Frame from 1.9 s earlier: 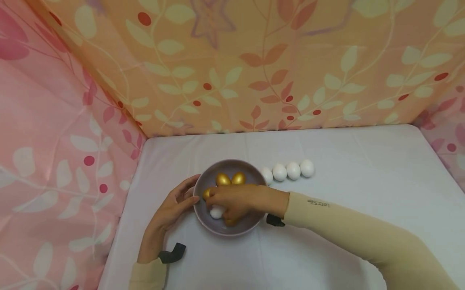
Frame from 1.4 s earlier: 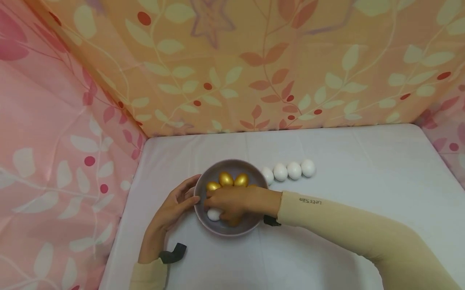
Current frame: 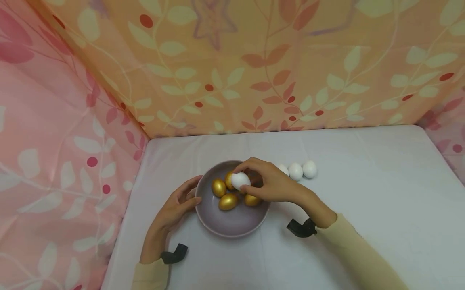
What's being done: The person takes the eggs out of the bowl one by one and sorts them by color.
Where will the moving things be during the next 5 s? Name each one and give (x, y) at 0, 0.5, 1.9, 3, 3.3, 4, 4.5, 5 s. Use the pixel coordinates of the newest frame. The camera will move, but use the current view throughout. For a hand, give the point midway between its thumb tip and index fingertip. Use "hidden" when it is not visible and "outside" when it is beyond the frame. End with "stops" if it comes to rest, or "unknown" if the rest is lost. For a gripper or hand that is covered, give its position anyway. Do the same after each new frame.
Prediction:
white egg: (240, 181) (269, 170) (323, 160) (325, 166) stops
right hand: (236, 184) (267, 170) (324, 158) (324, 163) (322, 164) (324, 161) (324, 159) (289, 161)

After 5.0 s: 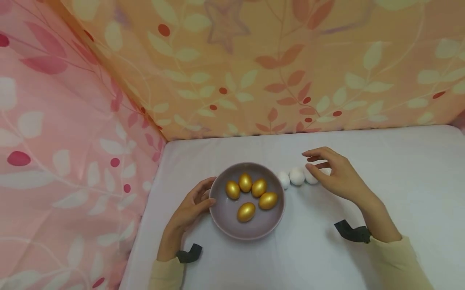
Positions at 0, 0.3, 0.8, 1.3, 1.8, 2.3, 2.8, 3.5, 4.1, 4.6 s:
golden egg: (246, 212) (246, 212) (246, 212) (241, 215) (243, 215) (248, 197) (281, 187) (292, 205) (292, 209) (294, 210)
right hand: (304, 163) (268, 183) (242, 208) (239, 220) (241, 219) (245, 200) (279, 189) (291, 205) (290, 210) (292, 211)

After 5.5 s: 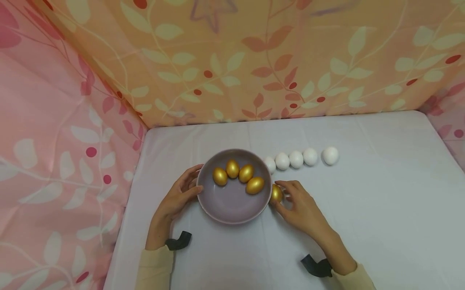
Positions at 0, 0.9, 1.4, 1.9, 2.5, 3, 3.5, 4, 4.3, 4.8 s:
golden egg: (255, 185) (255, 185) (252, 188) (249, 193) (246, 194) (243, 192) (251, 185) (262, 180) (272, 180) (288, 183)
right hand: (276, 195) (260, 182) (245, 190) (244, 194) (240, 197) (238, 195) (249, 187) (260, 184) (270, 183) (288, 184)

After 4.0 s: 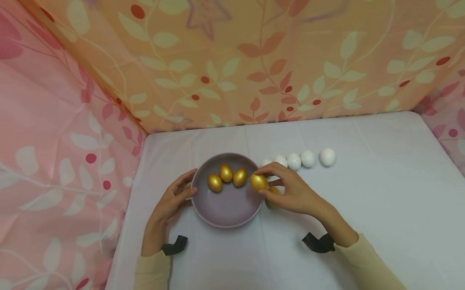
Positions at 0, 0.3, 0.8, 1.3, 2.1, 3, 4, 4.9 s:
golden egg: (259, 182) (270, 182) (285, 184) (290, 190) (289, 195) stops
right hand: (257, 186) (268, 185) (285, 186) (289, 192) (286, 197) (260, 175) (235, 186) (233, 185)

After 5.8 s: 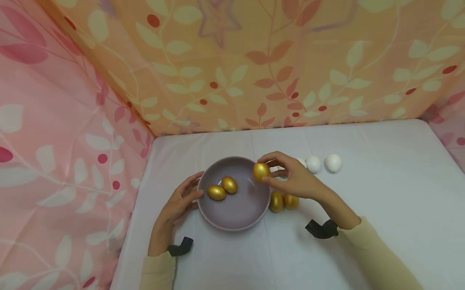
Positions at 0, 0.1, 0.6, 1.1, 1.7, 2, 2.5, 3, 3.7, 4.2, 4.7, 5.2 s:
golden egg: (262, 172) (266, 171) (290, 176) (308, 183) (308, 195) stops
right hand: (260, 173) (265, 172) (290, 176) (305, 183) (305, 196) (302, 196) (297, 182) (263, 174) (227, 182) (224, 186) (226, 186) (228, 184)

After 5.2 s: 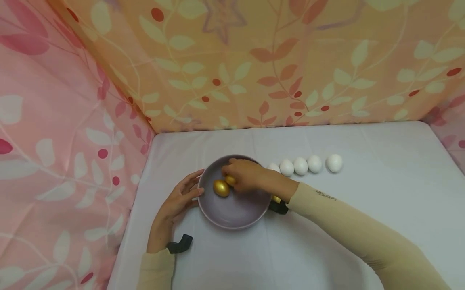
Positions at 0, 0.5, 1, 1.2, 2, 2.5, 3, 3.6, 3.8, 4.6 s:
golden egg: (231, 180) (236, 178) (245, 177) (247, 176) (264, 174) (276, 177) (289, 182) (308, 185) (315, 184) (323, 189)
right hand: (229, 182) (232, 179) (240, 180) (243, 180) (262, 177) (276, 178) (290, 183) (310, 183) (315, 184) (322, 189)

